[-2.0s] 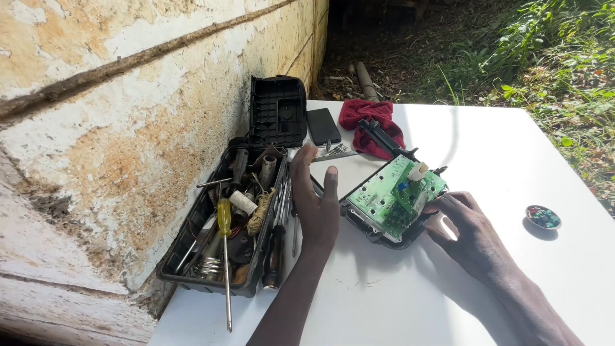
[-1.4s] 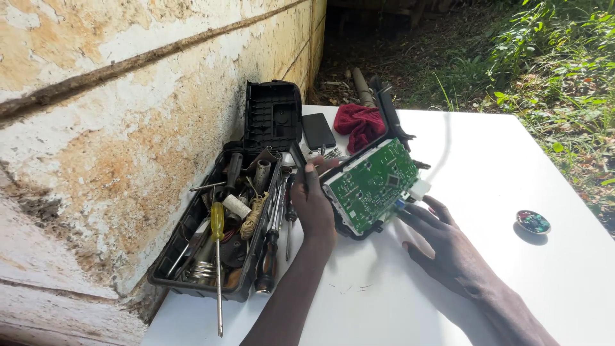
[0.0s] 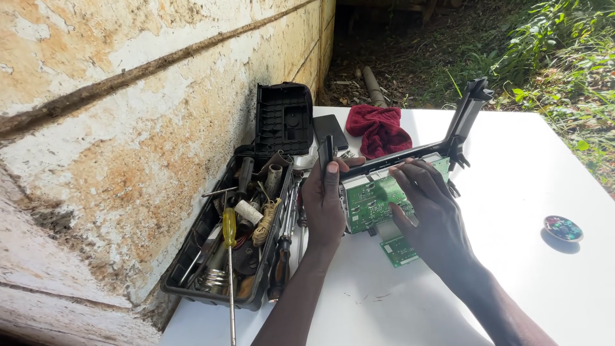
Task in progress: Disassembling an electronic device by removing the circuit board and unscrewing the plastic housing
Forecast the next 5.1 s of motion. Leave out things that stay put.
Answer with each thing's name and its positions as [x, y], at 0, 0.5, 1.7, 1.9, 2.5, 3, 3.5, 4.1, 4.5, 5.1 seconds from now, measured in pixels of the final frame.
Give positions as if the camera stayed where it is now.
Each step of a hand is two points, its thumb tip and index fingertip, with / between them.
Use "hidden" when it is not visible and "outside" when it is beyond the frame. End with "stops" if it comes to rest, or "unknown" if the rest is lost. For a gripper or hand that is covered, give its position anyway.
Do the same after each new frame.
green circuit board assembly in black plastic housing: [394, 192] [392, 192] [399, 190] [405, 191] [407, 193] [408, 192] [412, 194] [416, 195] [412, 195] [412, 191]
left hand: [332, 163]/[348, 174] [340, 165]/[360, 162] [366, 206]/[357, 172] [367, 206]/[358, 174] [365, 210]/[362, 179] [363, 210]/[362, 182] [365, 212]/[359, 172] [365, 212]/[364, 171] [363, 210]/[360, 169] [359, 201]/[353, 170]
right hand: [390, 204]/[393, 171] [353, 218]/[367, 170] [376, 204]/[374, 173] [368, 208]/[362, 176] [365, 225]/[369, 179] [371, 227]/[370, 179] [370, 221]/[372, 178] [371, 197]/[373, 182] [381, 194]/[373, 177] [452, 195]/[479, 153]

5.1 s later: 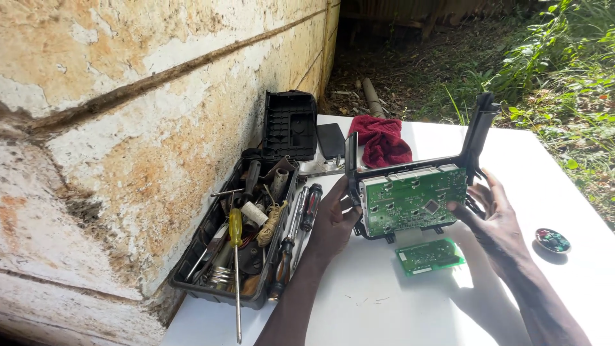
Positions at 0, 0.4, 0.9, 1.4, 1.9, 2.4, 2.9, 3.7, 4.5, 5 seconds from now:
green circuit board assembly in black plastic housing: [413, 199] [414, 207] [415, 205] [415, 206] [412, 209] [406, 213] [401, 211] [403, 209] [403, 199] [405, 199]
left hand: [362, 207]/[357, 177] [353, 202]/[346, 173] [348, 199]/[342, 169] [474, 241]/[468, 191] [454, 261]/[466, 194] [437, 282]/[463, 201] [445, 272]/[456, 196] [449, 264]/[455, 191] [460, 220]/[438, 161] [460, 216]/[435, 171]
right hand: [452, 204]/[477, 165] [459, 207]/[480, 215] [482, 200]/[459, 180] [481, 198]/[461, 173] [480, 197]/[458, 179] [462, 213]/[455, 186] [440, 238]/[438, 204] [447, 229]/[438, 211] [440, 230]/[431, 201] [445, 228]/[437, 219]

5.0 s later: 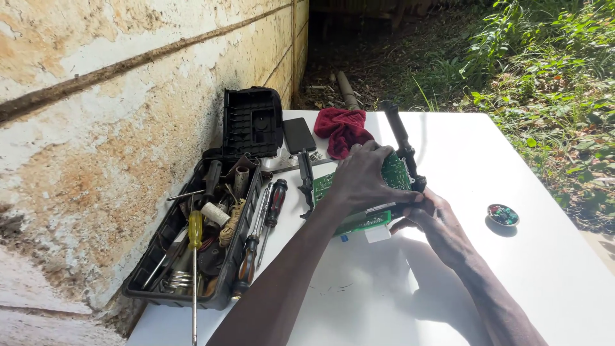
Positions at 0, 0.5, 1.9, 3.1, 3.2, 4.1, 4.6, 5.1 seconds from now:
green circuit board assembly in black plastic housing: [363, 186] [364, 189] [361, 181] [384, 174] [389, 172] [399, 167] [401, 165] [399, 171]
left hand: [414, 199]/[392, 157] [421, 200]/[390, 165] [414, 211]/[392, 133] [319, 180]/[321, 168] [322, 181]/[322, 164] [338, 195]/[310, 151] [371, 205]/[354, 170] [349, 205]/[353, 183]
right hand: [400, 212]/[394, 203] [399, 208]/[401, 203] [392, 200]/[394, 176] [428, 200]/[427, 174] [429, 200]/[431, 176] [441, 194]/[439, 177] [440, 194]/[434, 180] [441, 195]/[434, 196]

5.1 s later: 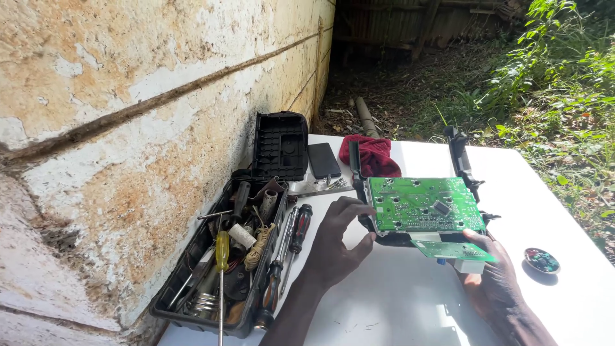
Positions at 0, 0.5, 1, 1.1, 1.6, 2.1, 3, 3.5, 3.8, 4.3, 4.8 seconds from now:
green circuit board assembly in black plastic housing: [423, 205] [415, 219] [414, 222] [415, 222] [412, 221] [412, 220] [413, 221] [411, 221] [409, 218] [407, 221] [405, 224]
left hand: [372, 236]/[377, 214] [380, 256]/[382, 236] [380, 243]/[385, 241] [381, 245]/[390, 239] [365, 249]/[388, 238] [363, 250]/[390, 236] [361, 257]/[387, 237] [361, 249]/[386, 234] [361, 246]/[383, 235] [356, 244]/[379, 235] [357, 241]/[376, 236]
right hand: [465, 231]/[457, 232] [457, 235]/[456, 235] [460, 235]/[451, 243] [463, 231]/[445, 233] [453, 233]/[438, 231] [456, 231]/[439, 230] [444, 237]/[432, 229] [446, 239]/[430, 229] [463, 222]/[436, 227] [478, 233]/[476, 203] [464, 237]/[458, 234]

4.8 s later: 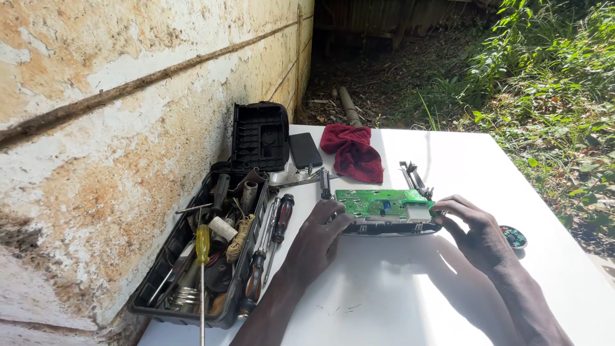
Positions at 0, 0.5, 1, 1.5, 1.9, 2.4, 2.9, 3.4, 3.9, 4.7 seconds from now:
green circuit board assembly in black plastic housing: [381, 208] [382, 208] [381, 209] [379, 208] [379, 207] [377, 207] [378, 206] [368, 206] stops
left hand: [335, 227]/[353, 221] [334, 227]/[352, 219] [334, 227]/[352, 220] [333, 222]/[348, 216] [335, 218]/[349, 215] [339, 215]/[346, 218] [336, 217]/[339, 202] [386, 257]/[390, 229] [386, 254]/[381, 235] [353, 240]/[353, 234]
right hand: [436, 217]/[431, 215] [437, 220]/[430, 212] [431, 228]/[426, 224] [432, 226]/[424, 212] [434, 225]/[426, 212] [431, 226]/[425, 212] [430, 226]/[426, 207] [401, 237]/[400, 226] [388, 240]/[390, 226] [411, 233]/[405, 230]

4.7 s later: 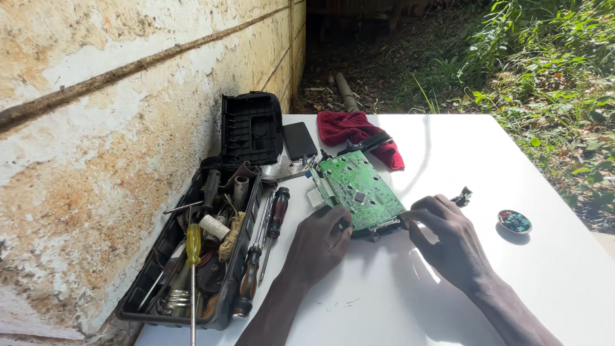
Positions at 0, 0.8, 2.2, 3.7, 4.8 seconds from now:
left hand: [349, 231]/[349, 225] [339, 228]/[342, 219] [354, 227]/[349, 216] [348, 219]/[349, 214] [357, 226]/[345, 205]
right hand: [409, 221]/[402, 219] [386, 236]/[376, 230] [391, 237]/[373, 234] [386, 226]/[379, 206] [378, 221]/[379, 212]

